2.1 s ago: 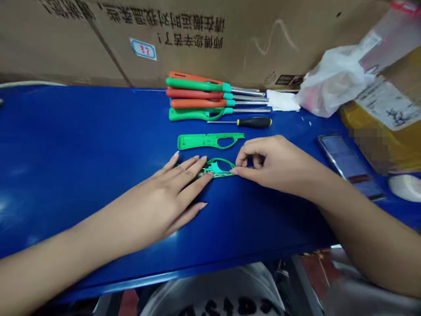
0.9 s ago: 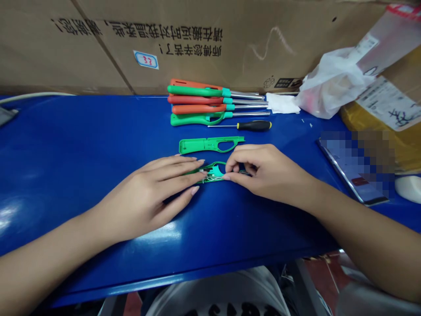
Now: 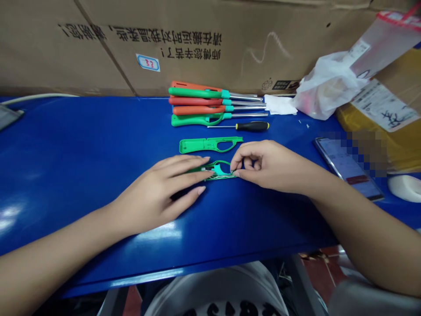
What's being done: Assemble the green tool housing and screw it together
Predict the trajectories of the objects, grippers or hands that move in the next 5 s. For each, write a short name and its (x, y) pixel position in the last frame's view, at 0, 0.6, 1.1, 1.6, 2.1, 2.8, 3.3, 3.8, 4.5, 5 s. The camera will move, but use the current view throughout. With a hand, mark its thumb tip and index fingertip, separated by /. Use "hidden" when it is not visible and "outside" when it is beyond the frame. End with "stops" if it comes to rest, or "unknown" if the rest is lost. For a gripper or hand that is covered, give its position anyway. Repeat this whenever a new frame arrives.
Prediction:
green housing cover half: (210, 144) (209, 144) (210, 159) (209, 172) (206, 172) (207, 172) (209, 171) (209, 176) (207, 161) (201, 165)
green lighter body with metal nozzle: (214, 172) (209, 174) (209, 174) (210, 179) (207, 177) (208, 177) (210, 176) (210, 180) (208, 166) (204, 169)
left hand: (200, 190)/(215, 176) (198, 150)/(202, 145) (194, 154)/(196, 149) (193, 185)/(201, 167) (195, 184)/(197, 168) (196, 183)/(198, 167) (196, 184)/(201, 168) (196, 186)/(202, 180) (190, 172)/(194, 163) (188, 156)/(195, 165)
right hand: (239, 173)/(233, 174) (234, 150)/(229, 145) (226, 170)/(218, 147) (226, 181)/(222, 166) (222, 178)/(215, 164) (222, 179)/(216, 165) (226, 175)/(219, 165) (220, 177)/(220, 174) (233, 166)/(237, 164) (219, 177)/(211, 155)

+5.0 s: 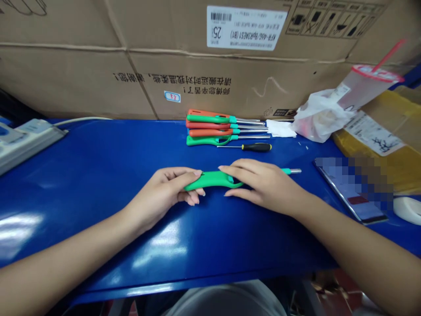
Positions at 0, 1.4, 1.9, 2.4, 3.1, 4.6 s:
green housing cover half: (213, 179) (220, 167) (223, 171) (222, 177) (230, 184) (232, 189)
green lighter body with metal nozzle: (215, 183) (221, 171) (224, 175) (226, 180) (233, 187) (234, 192)
black and yellow screwdriver: (249, 147) (249, 147) (249, 147) (249, 147) (333, 108) (247, 147)
left hand: (203, 172)/(208, 179) (203, 175)/(202, 170) (206, 182)/(206, 169) (206, 185)/(209, 173) (214, 192)/(217, 180) (210, 182)/(211, 175)
right hand: (229, 191)/(222, 171) (240, 171)/(239, 172) (241, 176)/(238, 169) (258, 149)/(255, 140) (316, 104)/(330, 109) (261, 130)/(255, 136)

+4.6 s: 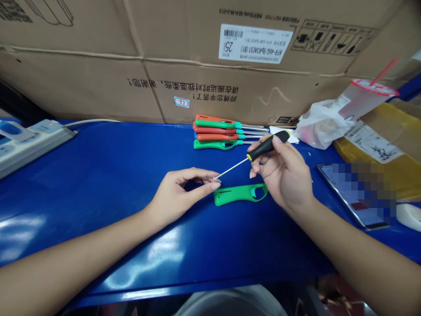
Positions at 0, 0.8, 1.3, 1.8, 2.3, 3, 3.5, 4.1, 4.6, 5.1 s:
black and yellow screwdriver: (257, 152) (258, 154) (258, 156) (274, 156) (253, 169) (247, 171) (247, 173) (246, 173) (235, 179) (233, 175)
tiny silver screw: (214, 179) (215, 183) (216, 183) (227, 192) (223, 201) (222, 200) (222, 201) (221, 202) stops
left hand: (220, 185)/(220, 178) (220, 188)/(220, 187) (218, 189)/(220, 188) (229, 210)/(227, 175) (230, 213)/(230, 194) stops
right hand: (271, 136)/(264, 142) (273, 140)/(267, 144) (273, 142)/(268, 145) (295, 138)/(282, 140) (256, 162)/(252, 156) (250, 167)/(247, 161) (246, 180)/(244, 161) (233, 188)/(247, 145) (239, 180)/(230, 152) (237, 175)/(219, 159)

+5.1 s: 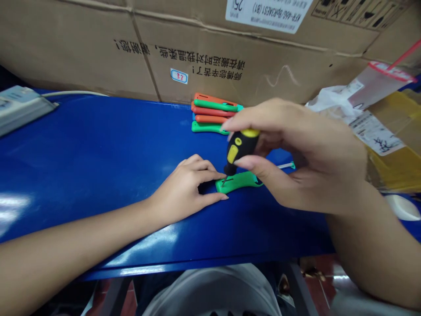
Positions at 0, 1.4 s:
black and yellow screwdriver: (237, 152) (246, 156)
right hand: (240, 155)/(221, 135) (232, 159)/(213, 144)

